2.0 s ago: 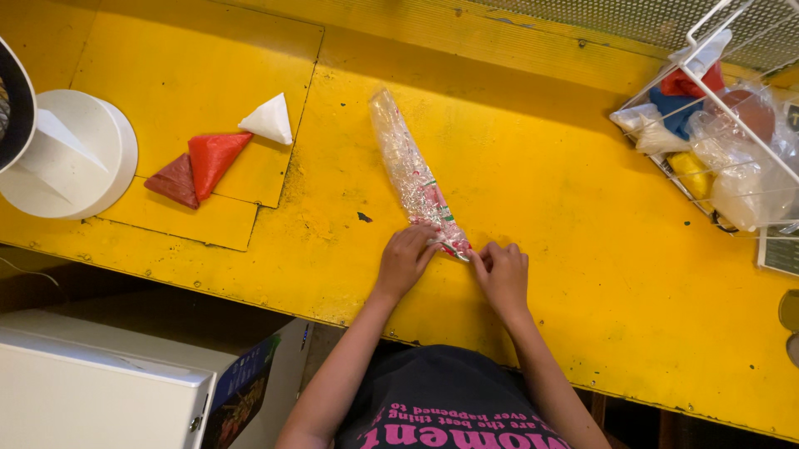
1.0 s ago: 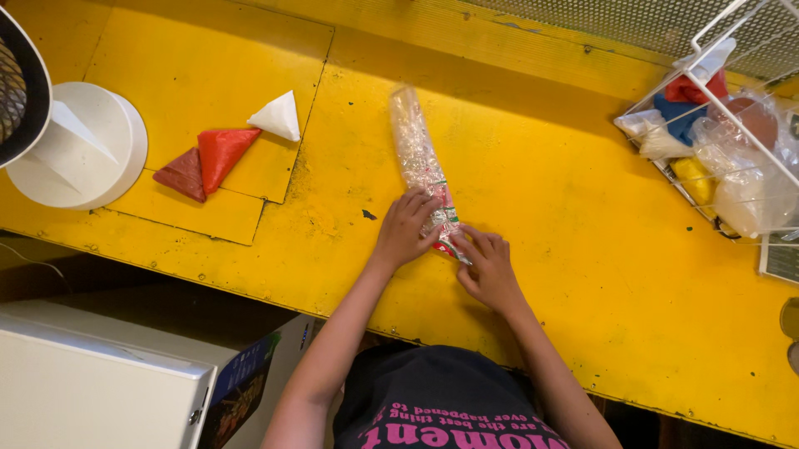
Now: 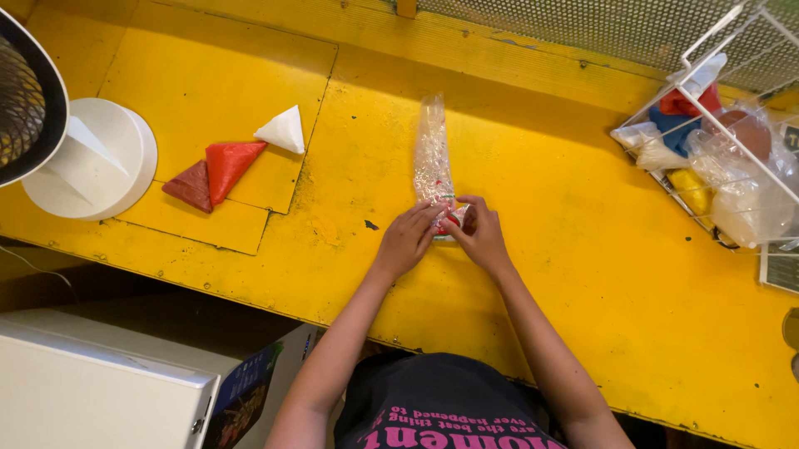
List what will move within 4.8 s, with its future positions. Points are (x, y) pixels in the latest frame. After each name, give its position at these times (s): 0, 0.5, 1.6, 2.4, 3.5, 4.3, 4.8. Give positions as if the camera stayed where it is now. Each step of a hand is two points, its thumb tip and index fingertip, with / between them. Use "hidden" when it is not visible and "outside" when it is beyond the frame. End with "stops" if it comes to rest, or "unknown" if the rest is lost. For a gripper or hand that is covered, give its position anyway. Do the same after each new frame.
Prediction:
clear plastic bag with red and green print: (434, 172) (451, 188) (462, 232) (466, 232) (474, 233) (479, 225) (477, 223)
left hand: (435, 228)/(443, 207) (440, 249)/(452, 224) (442, 280)/(453, 248) (443, 279)/(453, 252) (429, 275)/(432, 265) (414, 258)/(407, 255) (418, 256)/(433, 236)
right hand: (446, 220)/(458, 206) (454, 245)/(468, 218) (509, 184)/(513, 180) (465, 248)/(474, 211) (451, 278)/(451, 266) (450, 263)/(451, 260) (445, 273)/(449, 255)

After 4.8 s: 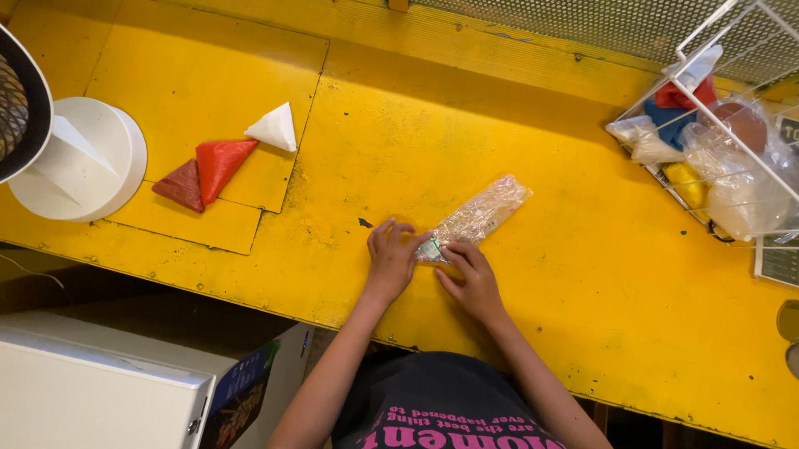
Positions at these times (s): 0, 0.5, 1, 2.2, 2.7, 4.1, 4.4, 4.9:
clear plastic bag with red and green print: (472, 220) (452, 221) (448, 229) (440, 265) (443, 269) (444, 266) (451, 271) (456, 230)
left hand: (413, 253)/(428, 233) (418, 265)/(424, 254) (433, 269)/(420, 258) (444, 250)/(439, 242) (437, 261)/(424, 250) (430, 278)/(439, 263) (430, 274)/(461, 262) (410, 253)/(418, 239)
right hand: (441, 270)/(444, 252) (455, 264)/(454, 256) (460, 268)/(464, 263) (469, 298)/(459, 276) (474, 303)/(465, 285) (460, 334)/(464, 314) (458, 328)/(466, 295) (528, 276)/(537, 256)

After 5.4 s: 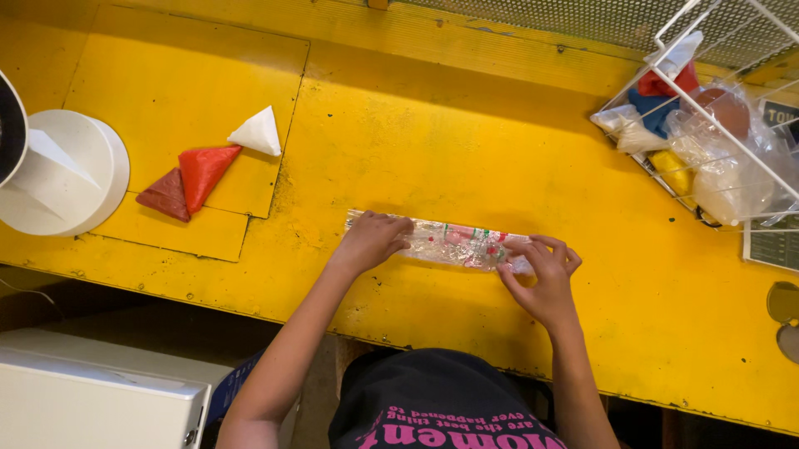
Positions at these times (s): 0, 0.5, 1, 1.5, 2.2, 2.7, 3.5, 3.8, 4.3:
clear plastic bag with red and green print: (452, 244) (460, 244) (462, 244) (435, 207) (432, 205) (438, 225) (392, 238) (393, 239) (384, 238)
left hand: (408, 244)/(403, 237) (406, 227)/(404, 221) (405, 220)/(398, 212) (374, 237)/(374, 232) (432, 270)/(434, 249) (445, 248)/(430, 210) (472, 254)/(475, 223) (471, 254)/(482, 225) (467, 248)/(471, 217)
right hand: (503, 270)/(510, 247) (521, 253)/(525, 235) (478, 236)/(479, 231) (520, 244)/(523, 232) (444, 298)/(444, 267) (456, 278)/(453, 261) (497, 257)/(495, 243) (492, 250)/(503, 237) (469, 244)/(488, 239)

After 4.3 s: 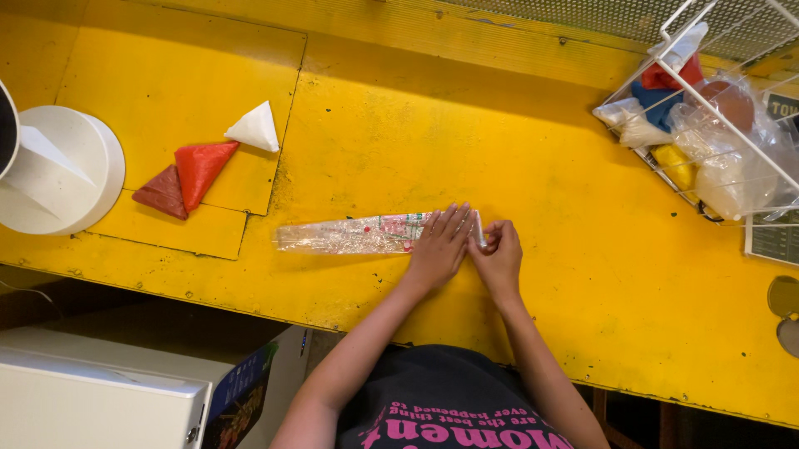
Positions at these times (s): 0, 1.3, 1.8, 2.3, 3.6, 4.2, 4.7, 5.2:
left hand: (468, 244)/(472, 212) (376, 253)/(382, 228) (379, 254)/(383, 229) (379, 254)/(383, 228) (378, 254)/(380, 226) (374, 257)/(390, 232) (380, 256)/(389, 227) (382, 256)/(393, 229)
right hand: (470, 239)/(489, 235) (464, 229)/(475, 215) (468, 217)/(478, 204) (465, 208)/(476, 186) (436, 222)/(436, 208) (420, 222)/(440, 215) (420, 243)/(416, 234) (424, 250)/(419, 238)

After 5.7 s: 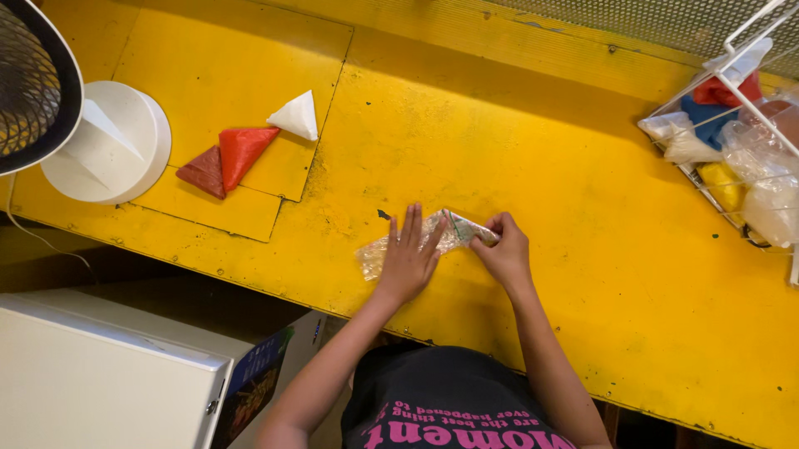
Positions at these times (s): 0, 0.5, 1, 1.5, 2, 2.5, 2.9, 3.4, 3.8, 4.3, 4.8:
clear plastic bag with red and green print: (431, 237) (435, 236) (440, 230) (437, 231) (424, 235) (419, 231) (420, 226) (404, 253) (443, 285) (470, 288) (461, 299)
left hand: (438, 252)/(443, 218) (434, 251)/(424, 207) (435, 249)/(434, 213) (430, 250)/(427, 213) (427, 258)/(415, 219) (426, 263)/(401, 218) (426, 259)/(398, 218) (398, 290)/(382, 245) (433, 279)/(436, 250) (457, 253)/(460, 245) (455, 271)/(457, 249)
right hand: (473, 237)/(487, 227) (446, 244)/(450, 228) (437, 251)/(444, 221) (443, 235)/(457, 219) (425, 235)/(425, 212) (407, 224)/(424, 198) (415, 242)/(432, 218) (422, 251)/(416, 235) (451, 286)/(441, 257) (489, 299)/(493, 273) (481, 306)/(469, 281)

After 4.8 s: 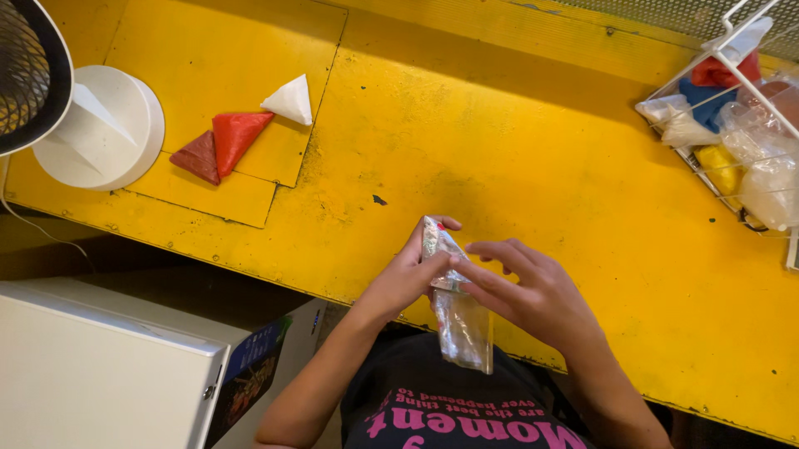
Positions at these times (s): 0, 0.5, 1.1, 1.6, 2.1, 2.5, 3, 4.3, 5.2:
clear plastic bag with red and green print: (454, 282) (457, 279) (458, 268) (459, 257) (465, 261) (459, 255) (465, 252) (497, 247) (505, 233)
left hand: (449, 255)/(452, 233) (429, 229)/(447, 230) (431, 222)/(447, 223) (432, 221)/(444, 219) (427, 222)/(441, 213) (419, 222)/(441, 215) (430, 230)/(445, 229) (490, 286)/(493, 228) (487, 262)/(514, 202)
right hand: (473, 288)/(461, 262) (470, 271)/(466, 257) (477, 311)/(463, 282) (474, 284)/(480, 273) (475, 311)/(469, 295) (484, 290)/(476, 265) (478, 281)/(478, 262) (501, 270)/(527, 245) (511, 264)/(531, 261)

